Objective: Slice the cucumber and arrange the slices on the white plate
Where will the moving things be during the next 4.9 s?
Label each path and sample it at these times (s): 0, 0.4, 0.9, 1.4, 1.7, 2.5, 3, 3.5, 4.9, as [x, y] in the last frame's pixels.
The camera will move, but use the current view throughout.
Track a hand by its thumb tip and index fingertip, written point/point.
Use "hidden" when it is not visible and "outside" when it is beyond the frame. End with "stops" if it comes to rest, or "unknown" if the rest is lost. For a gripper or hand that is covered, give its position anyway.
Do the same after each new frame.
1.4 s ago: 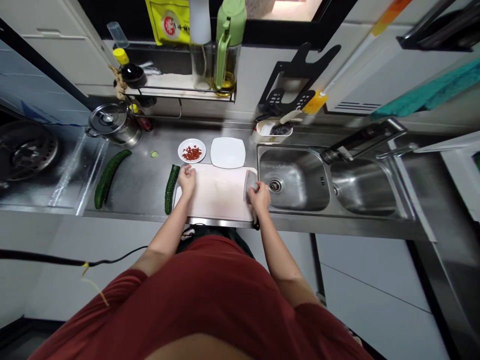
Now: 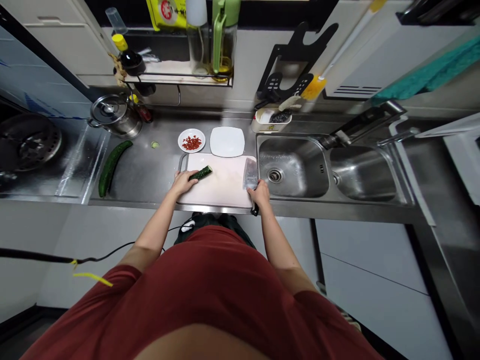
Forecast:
cleaver with black handle: [251, 181] [251, 181] [237, 175] [217, 176] stops
left hand: [197, 180]/[198, 171] [201, 184]/[205, 174] [207, 179]/[212, 172] stops
right hand: [249, 188]/[258, 182] [249, 187]/[256, 181] [240, 184]/[242, 182] [225, 188]/[224, 186] [224, 190]/[222, 188] [223, 190]/[221, 188] [222, 189]/[221, 188] [223, 190]/[220, 188] [223, 188]/[219, 184]

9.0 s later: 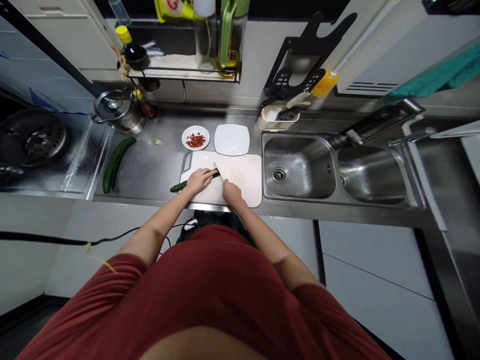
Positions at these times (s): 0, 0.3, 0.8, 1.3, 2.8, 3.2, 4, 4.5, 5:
cleaver with black handle: [221, 177] [218, 173] [222, 179] [225, 184] [237, 184] [239, 183] [239, 183] [239, 175] [228, 176]
thin cucumber slice: hidden hidden hidden hidden [223, 174] [212, 165] [197, 156] stops
left hand: [211, 178]/[216, 171] [211, 177]/[216, 171] [211, 178]/[216, 171] [211, 178]/[216, 170] [222, 172]/[224, 171] [210, 163]/[211, 162] [194, 155]/[195, 155] [201, 160]/[202, 159] [215, 175]/[216, 173]
right hand: [228, 189]/[225, 186] [224, 183]/[221, 179] [228, 190]/[225, 186] [232, 197]/[229, 194] [241, 188]/[237, 180] [247, 191]/[244, 183] [245, 191]/[244, 184] [243, 186]/[241, 184] [233, 188]/[233, 186]

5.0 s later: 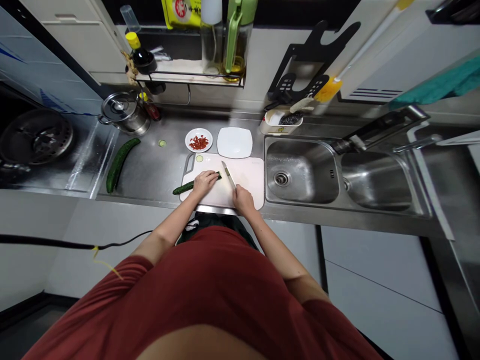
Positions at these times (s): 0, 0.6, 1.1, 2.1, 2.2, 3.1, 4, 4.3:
cleaver with black handle: [230, 179] [226, 182] [226, 182] [223, 182] [222, 181] [221, 176] [221, 176] [224, 181]
right hand: [235, 191]/[235, 189] [233, 193]/[230, 190] [233, 195]/[230, 192] [231, 195]/[227, 191] [230, 193]/[226, 190] [229, 189]/[224, 185] [228, 189]/[224, 183] [231, 194]/[227, 190]

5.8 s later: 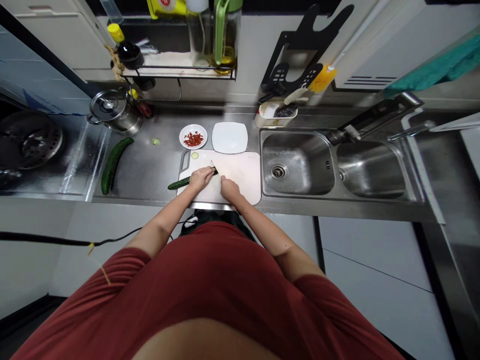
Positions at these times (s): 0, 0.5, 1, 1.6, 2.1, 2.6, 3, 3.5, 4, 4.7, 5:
cleaver with black handle: [218, 174] [219, 177] [221, 179] [218, 175] [221, 179] [217, 171] [219, 177] [217, 173] [220, 178] [227, 187] [235, 182]
right hand: [225, 187]/[222, 182] [227, 188]/[223, 185] [228, 191]/[224, 187] [226, 187]/[222, 183] [228, 193]/[224, 189] [222, 183]/[220, 179] [225, 187]/[222, 184] [223, 184]/[220, 179] [227, 191]/[224, 186] [235, 198]/[232, 192] [242, 189]/[237, 180]

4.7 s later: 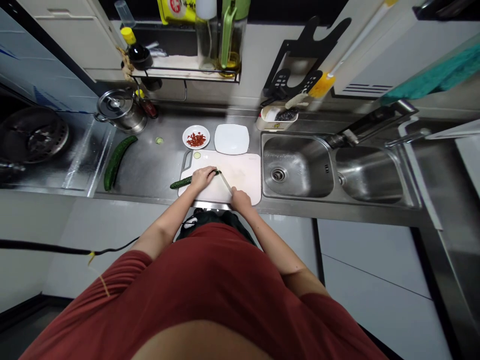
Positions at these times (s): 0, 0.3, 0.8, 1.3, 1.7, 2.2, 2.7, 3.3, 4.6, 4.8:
cleaver with black handle: [228, 186] [236, 181] [236, 181] [236, 183] [237, 182] [238, 182] [238, 183] [242, 177] [223, 175] [222, 175]
thin cucumber slice: [220, 173] [224, 173] [222, 173] [221, 172] [203, 159] [202, 155] stops
left hand: [215, 173]/[217, 169] [214, 175]/[215, 171] [217, 168]/[218, 167] [218, 172]/[219, 171] [201, 159]/[200, 158] [197, 156]/[198, 154] [199, 155]/[199, 155] [193, 155]/[193, 153] [215, 174]/[217, 172] [215, 174]/[217, 172]
right hand: [235, 197]/[233, 192] [243, 188]/[239, 179] [244, 187]/[238, 177] [242, 186]/[238, 179] [245, 188]/[241, 180] [246, 189]/[242, 180] [247, 190]/[242, 181] [248, 186]/[247, 176] [228, 187]/[227, 183] [227, 187]/[226, 184]

